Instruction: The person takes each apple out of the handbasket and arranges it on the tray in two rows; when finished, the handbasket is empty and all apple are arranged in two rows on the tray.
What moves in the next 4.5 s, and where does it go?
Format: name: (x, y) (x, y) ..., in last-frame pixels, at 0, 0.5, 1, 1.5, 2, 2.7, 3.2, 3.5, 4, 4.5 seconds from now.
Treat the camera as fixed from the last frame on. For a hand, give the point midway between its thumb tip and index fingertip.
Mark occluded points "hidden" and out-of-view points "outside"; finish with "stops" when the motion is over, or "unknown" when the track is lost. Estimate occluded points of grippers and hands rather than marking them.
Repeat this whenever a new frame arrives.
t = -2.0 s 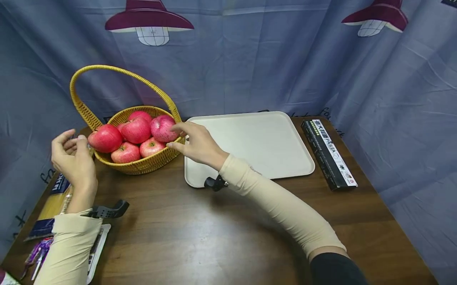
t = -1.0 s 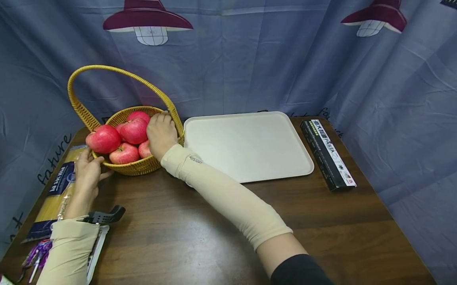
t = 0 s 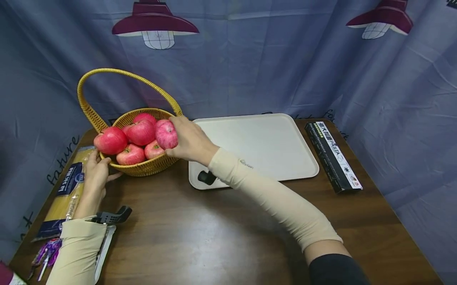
streaked pink-red apple: (166, 135) (211, 127) (208, 120) (203, 122) stops
right hand: (173, 136) (214, 124) (211, 118) (206, 121) (204, 122) (201, 118) (185, 124) (171, 129) (147, 132) (139, 129)

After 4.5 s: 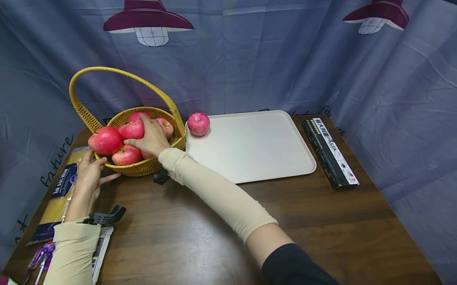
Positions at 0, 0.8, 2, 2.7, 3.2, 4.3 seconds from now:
red apple: (134, 131) (132, 131) (133, 134) (162, 140) (217, 123) (223, 120)
right hand: (134, 128) (133, 130) (135, 134) (165, 142) (219, 123) (226, 121)

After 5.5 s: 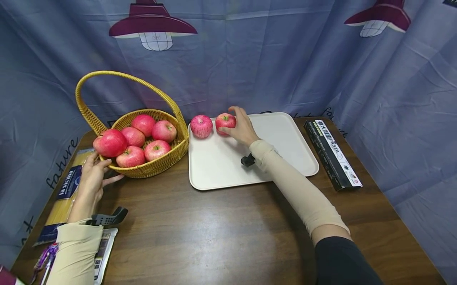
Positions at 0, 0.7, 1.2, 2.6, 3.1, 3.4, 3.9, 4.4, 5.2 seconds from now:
red apple: (111, 143) (111, 143) (111, 143) (106, 141) (109, 140) (114, 140) (139, 143) (196, 130) (253, 119)
right hand: (227, 119) (183, 149) (143, 144) (105, 139) (109, 138) (113, 139) (136, 140) (195, 126) (254, 116)

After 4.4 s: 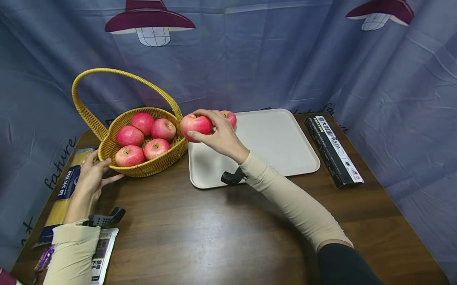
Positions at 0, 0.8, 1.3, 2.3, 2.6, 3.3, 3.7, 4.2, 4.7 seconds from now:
red apple: (196, 127) (254, 116) (251, 118) stops
right hand: (195, 124) (254, 113) (252, 117) (251, 117) (255, 109) (179, 142) (160, 144) (156, 150) (158, 151)

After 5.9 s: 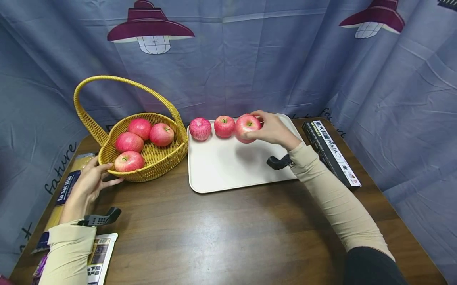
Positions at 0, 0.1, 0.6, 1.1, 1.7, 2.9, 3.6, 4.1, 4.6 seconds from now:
pink-red apple: (247, 128) (271, 121) (275, 121) stops
pink-red apple: (161, 135) (161, 135) (161, 135) (161, 135) (161, 135) (153, 139) (143, 133) (180, 140) (208, 148)
right hand: (251, 125) (273, 118) (281, 116) (281, 113) (203, 144) (160, 143) (147, 133) (182, 141) (210, 148)

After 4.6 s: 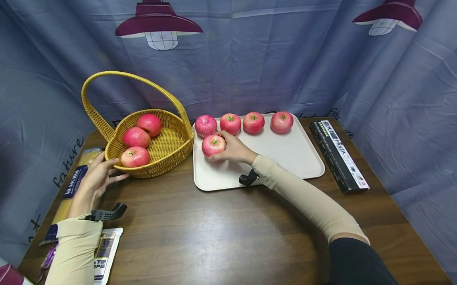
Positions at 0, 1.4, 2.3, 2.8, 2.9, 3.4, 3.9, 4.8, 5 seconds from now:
pink-yellow apple: (135, 157) (133, 157) (133, 156) (139, 143) (142, 144) (201, 145) (243, 142) (238, 142) (238, 142)
right hand: (216, 147) (138, 153) (137, 155) (141, 144) (144, 143) (202, 146) (245, 140) (220, 142) (186, 148)

